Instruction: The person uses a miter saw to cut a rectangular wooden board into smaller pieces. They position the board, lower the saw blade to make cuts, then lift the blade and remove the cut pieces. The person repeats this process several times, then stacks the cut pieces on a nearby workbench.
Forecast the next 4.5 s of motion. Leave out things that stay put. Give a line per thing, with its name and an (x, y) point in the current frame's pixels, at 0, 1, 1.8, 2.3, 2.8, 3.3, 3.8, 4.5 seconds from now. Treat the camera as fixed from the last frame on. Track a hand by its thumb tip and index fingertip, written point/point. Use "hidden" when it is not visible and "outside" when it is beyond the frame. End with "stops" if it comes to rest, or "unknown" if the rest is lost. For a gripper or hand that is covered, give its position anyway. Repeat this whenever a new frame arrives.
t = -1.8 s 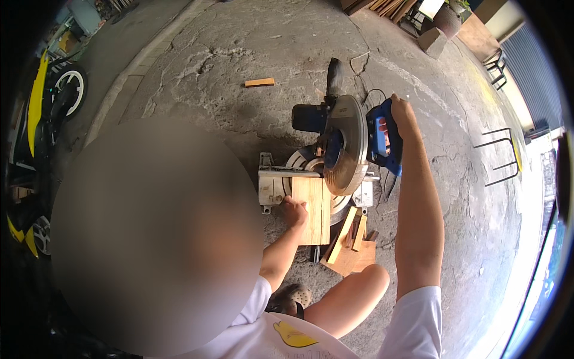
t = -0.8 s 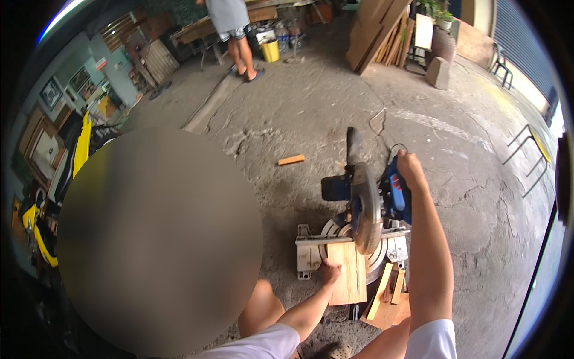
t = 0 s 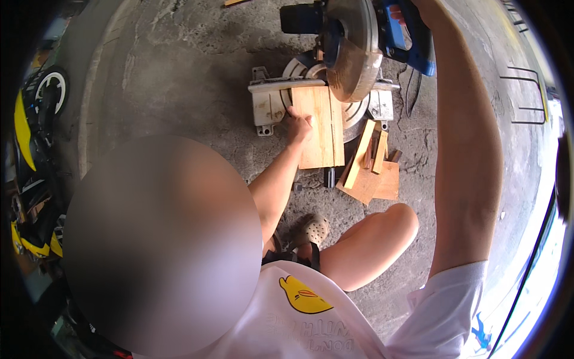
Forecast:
blue and silver miter saw: (352, 43) (352, 49) (353, 51) (352, 51) (355, 51) (361, 51) (369, 87) (354, 90)
right hand: outside outside outside outside outside outside/(408, 7) (445, 72)/(431, 61) (434, 91)/(417, 79)

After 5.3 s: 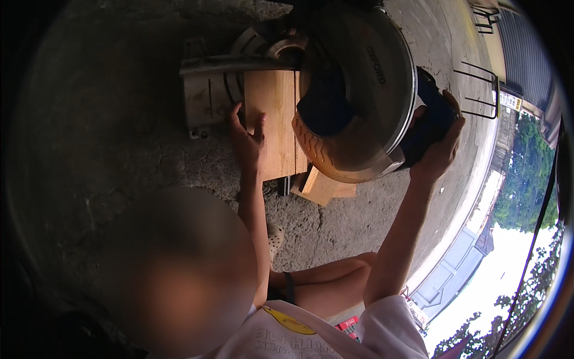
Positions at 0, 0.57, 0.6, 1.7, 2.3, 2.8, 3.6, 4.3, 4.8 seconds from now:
rectangular wooden board: (274, 124) (275, 124) (275, 124) (276, 120) (276, 121) (277, 119) (276, 120) (282, 117) (282, 109)
blue and silver miter saw: (357, 94) (358, 96) (358, 96) (354, 98) (354, 99) (357, 98) (355, 99) (355, 73) (350, 92)
right hand: (466, 120)/(443, 92) (467, 132)/(448, 104) (465, 134)/(446, 105) (455, 143)/(438, 114) (455, 144)/(437, 113) (458, 139)/(440, 110) (453, 143)/(437, 113) (473, 92)/(448, 70) (455, 132)/(431, 104)

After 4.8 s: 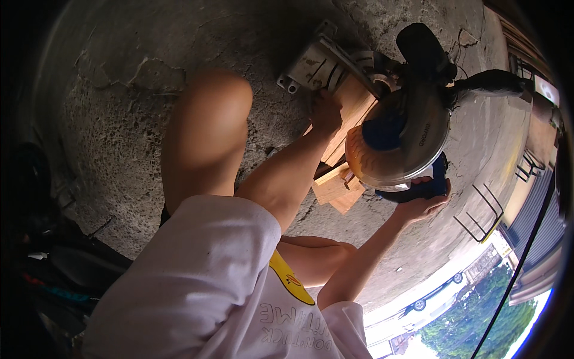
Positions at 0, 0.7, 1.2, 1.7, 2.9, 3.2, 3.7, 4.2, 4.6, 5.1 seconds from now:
rectangular wooden board: (347, 115) (347, 107) stops
blue and silver miter saw: (404, 135) (397, 132) stops
right hand: (450, 200)/(446, 176) (444, 201)/(440, 178) (442, 200)/(438, 178) (441, 201)/(439, 179) (438, 201)/(436, 179) (438, 202)/(436, 179) (436, 203)/(434, 180) stops

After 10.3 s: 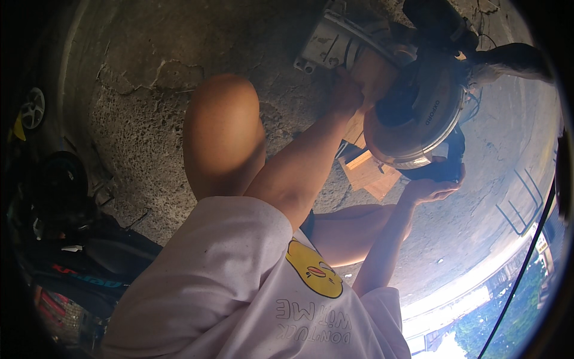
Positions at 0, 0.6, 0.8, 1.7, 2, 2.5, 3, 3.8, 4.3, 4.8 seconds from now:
rectangular wooden board: (368, 90) (367, 90) (368, 90) (359, 97) (357, 90) (327, 83) (343, 38) outside hidden hidden
blue and silver miter saw: (416, 108) (416, 107) (415, 107) (419, 98) (439, 87) (433, 65) (456, 59) (448, 65) (449, 56) (449, 56)
left hand: (360, 87)/(344, 71) (360, 86)/(344, 71) (362, 86)/(343, 71) (357, 79)/(339, 68) (351, 69)/(334, 54) (317, 60)/(321, 63) outside/(371, 23) outside unknown
right hand: (460, 187)/(459, 162) (458, 187)/(458, 161) (455, 188)/(457, 163) (471, 175)/(469, 153) (535, 93)/(523, 88) (534, 79)/(528, 80) (535, 85)/(534, 86) (524, 100)/(530, 96) unknown

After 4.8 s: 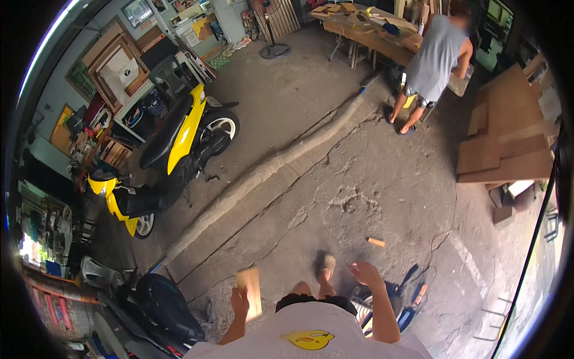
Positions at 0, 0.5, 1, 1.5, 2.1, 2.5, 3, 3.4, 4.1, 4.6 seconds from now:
rectangular wooden board: (249, 293) (259, 240) (278, 54) (291, 14) outside outside outside outside outside outside
left hand: (247, 287)/(239, 289) (255, 241)/(249, 246) (268, 50)/(272, 52) (281, 16)/(289, 17) outside outside outside outside outside outside
right hand: (354, 267)/(357, 263) (340, 168)/(344, 169) (330, 74)/(330, 79) (301, 12)/(300, 12) outside outside outside (321, 12)/(322, 12) outside outside

